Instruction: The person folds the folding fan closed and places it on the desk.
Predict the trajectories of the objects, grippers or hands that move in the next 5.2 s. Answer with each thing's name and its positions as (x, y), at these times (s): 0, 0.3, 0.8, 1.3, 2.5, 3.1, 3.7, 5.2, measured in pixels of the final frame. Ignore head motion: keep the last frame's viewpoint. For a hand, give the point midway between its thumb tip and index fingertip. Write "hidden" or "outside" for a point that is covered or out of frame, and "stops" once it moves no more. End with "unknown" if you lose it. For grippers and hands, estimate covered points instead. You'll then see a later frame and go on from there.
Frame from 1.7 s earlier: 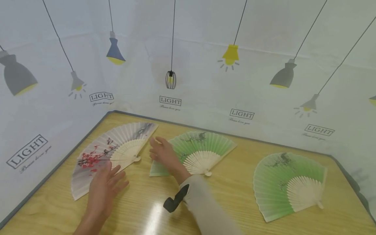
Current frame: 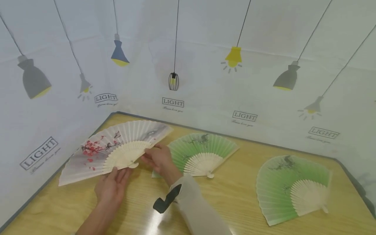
white folding fan with red blossoms: (120, 145) (133, 139) (165, 132) (203, 134) (214, 139) (214, 142) (216, 145) (215, 148)
left hand: (119, 162) (128, 156) (153, 147) (180, 145) (190, 147) (192, 148) (196, 149) (200, 151)
right hand: (149, 146) (158, 144) (184, 140) (218, 148) (229, 157) (228, 155) (227, 156) (223, 155)

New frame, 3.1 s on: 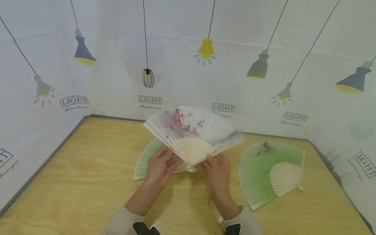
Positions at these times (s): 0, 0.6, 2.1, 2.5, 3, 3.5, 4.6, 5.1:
white folding fan with red blossoms: (192, 136) (194, 139) (193, 142) (193, 143) (193, 143) (193, 144) (194, 147) (193, 148)
left hand: (173, 145) (176, 145) (181, 147) (181, 148) (182, 148) (183, 149) (188, 151) (187, 152)
right hand: (209, 148) (208, 149) (204, 149) (203, 149) (202, 149) (201, 149) (199, 150) (198, 151)

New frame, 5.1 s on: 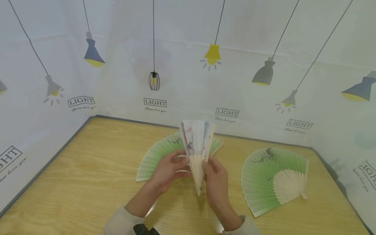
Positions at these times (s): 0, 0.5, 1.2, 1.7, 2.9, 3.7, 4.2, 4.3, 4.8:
white folding fan with red blossoms: (197, 151) (195, 153) (193, 155) (193, 156) (185, 157) (129, 149) (120, 152) stops
left hand: (190, 155) (189, 153) (190, 154) (190, 154) (185, 155) (132, 144) (122, 148) stops
right hand: (201, 155) (198, 156) (196, 155) (196, 156) (189, 157) (136, 152) (125, 153) stops

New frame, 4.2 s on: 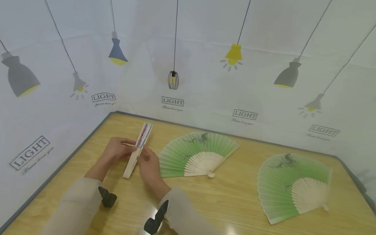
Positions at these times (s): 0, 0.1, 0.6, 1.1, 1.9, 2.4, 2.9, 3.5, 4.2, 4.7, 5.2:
green folding fan: (197, 153) (197, 153) (197, 153) (197, 153) (197, 153) (197, 153) (200, 154) (204, 148) (214, 134) stops
left hand: (140, 144) (140, 144) (138, 145) (136, 145) (158, 140) (190, 162) (200, 176) (201, 169) (192, 148) stops
right hand: (143, 149) (143, 149) (142, 148) (141, 148) (190, 142) (229, 155) (223, 157) (223, 152) (232, 151) (229, 150) (233, 151)

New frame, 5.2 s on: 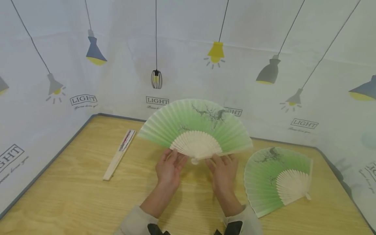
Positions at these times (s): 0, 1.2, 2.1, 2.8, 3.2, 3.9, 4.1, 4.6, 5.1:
green folding fan: (195, 131) (197, 134) (195, 136) (195, 138) (194, 139) (194, 140) stops
left hand: (177, 146) (180, 145) (180, 144) (182, 145) (183, 144) (184, 145) stops
right hand: (218, 149) (217, 148) (211, 148) (208, 147) (207, 147) (206, 148) stops

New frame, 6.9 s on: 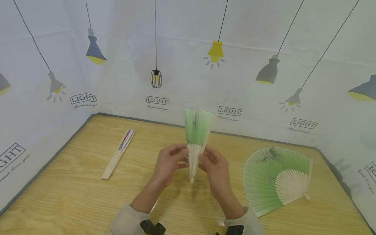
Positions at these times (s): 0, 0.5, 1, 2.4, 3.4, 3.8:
right hand: (199, 148) (199, 148) (197, 149) (196, 149) (193, 146) (192, 145)

